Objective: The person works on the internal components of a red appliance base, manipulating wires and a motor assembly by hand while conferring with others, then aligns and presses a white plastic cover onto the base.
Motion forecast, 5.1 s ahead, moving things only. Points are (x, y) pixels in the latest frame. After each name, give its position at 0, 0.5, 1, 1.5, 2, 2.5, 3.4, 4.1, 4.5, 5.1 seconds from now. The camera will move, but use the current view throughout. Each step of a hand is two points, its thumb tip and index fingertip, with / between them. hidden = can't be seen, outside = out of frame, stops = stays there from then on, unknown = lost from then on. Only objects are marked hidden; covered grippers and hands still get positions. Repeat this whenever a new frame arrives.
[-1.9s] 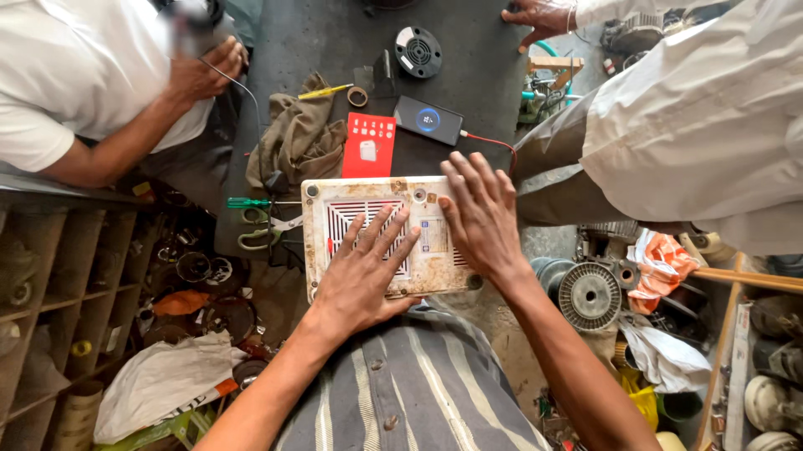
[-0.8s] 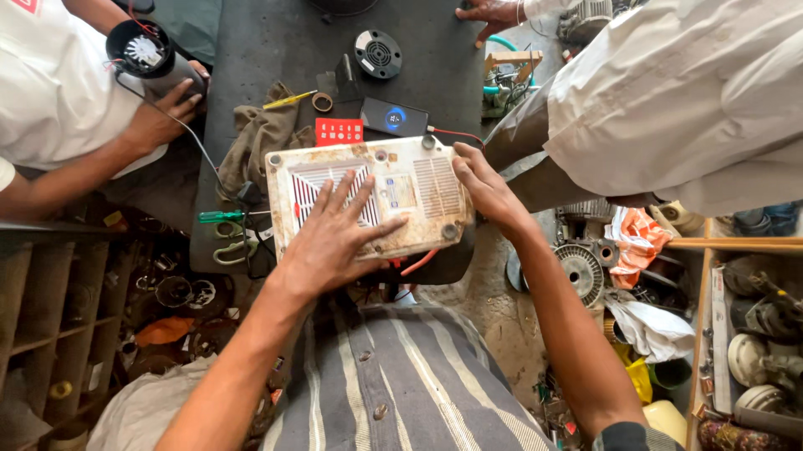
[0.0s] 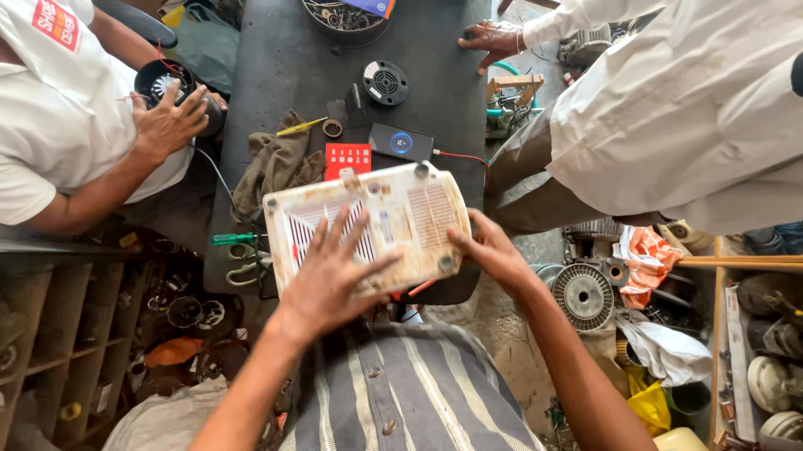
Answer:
red appliance base with white vented cover: (366, 233) (385, 255) (386, 257) (391, 251) (394, 249) (387, 264) (382, 272) (380, 270) (382, 267) (387, 266)
small yellow screwdriver: (301, 127) (301, 127) (301, 127) (297, 125) (291, 124) (339, 223) (311, 242) (306, 239) (304, 241) (296, 243)
left hand: (387, 299)/(402, 255) (406, 314)/(422, 273) (404, 311)/(418, 271) (401, 310)/(419, 266) (404, 315)/(420, 270) (323, 248)/(288, 226) (309, 252)/(291, 224) (310, 251)/(293, 223) (314, 249)/(293, 222) (320, 249)/(292, 221)
right hand: (452, 232)/(448, 220) (454, 205)/(482, 162) (360, 191)/(359, 183) (316, 145)/(296, 132) (288, 133)/(290, 115) (347, 226)/(339, 195) (320, 245)/(296, 222) (312, 245)/(293, 221) (303, 249)/(292, 224) (293, 256)/(287, 229)

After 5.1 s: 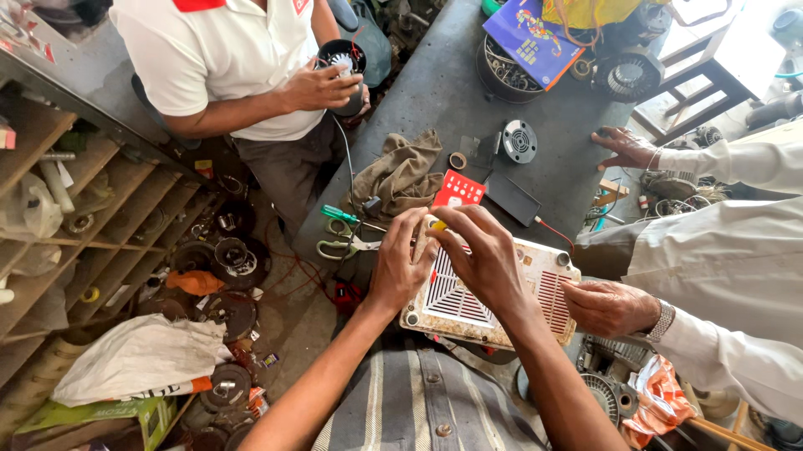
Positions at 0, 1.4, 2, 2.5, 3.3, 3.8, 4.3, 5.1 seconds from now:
left hand: (437, 242)/(425, 208) (432, 240)/(430, 228) (434, 231)/(427, 221) (435, 231)/(429, 224) (434, 234)/(426, 227) (433, 237)/(426, 224) (432, 234)/(422, 229) (434, 237)/(426, 223)
right hand: (434, 237)/(441, 213) (431, 232)/(448, 219) (443, 228)/(457, 215) (453, 229)/(446, 201) (435, 229)/(451, 217) (443, 229)/(458, 224) (453, 242)/(440, 221) (450, 245)/(437, 226)

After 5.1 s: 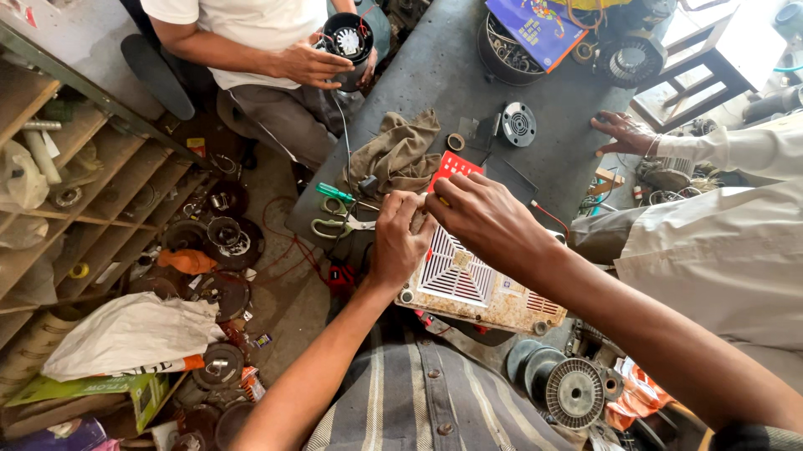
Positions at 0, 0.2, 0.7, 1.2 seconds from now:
right hand: (451, 222)/(438, 203) (450, 211)/(452, 199) (445, 215)/(423, 189) (445, 211)/(422, 193)

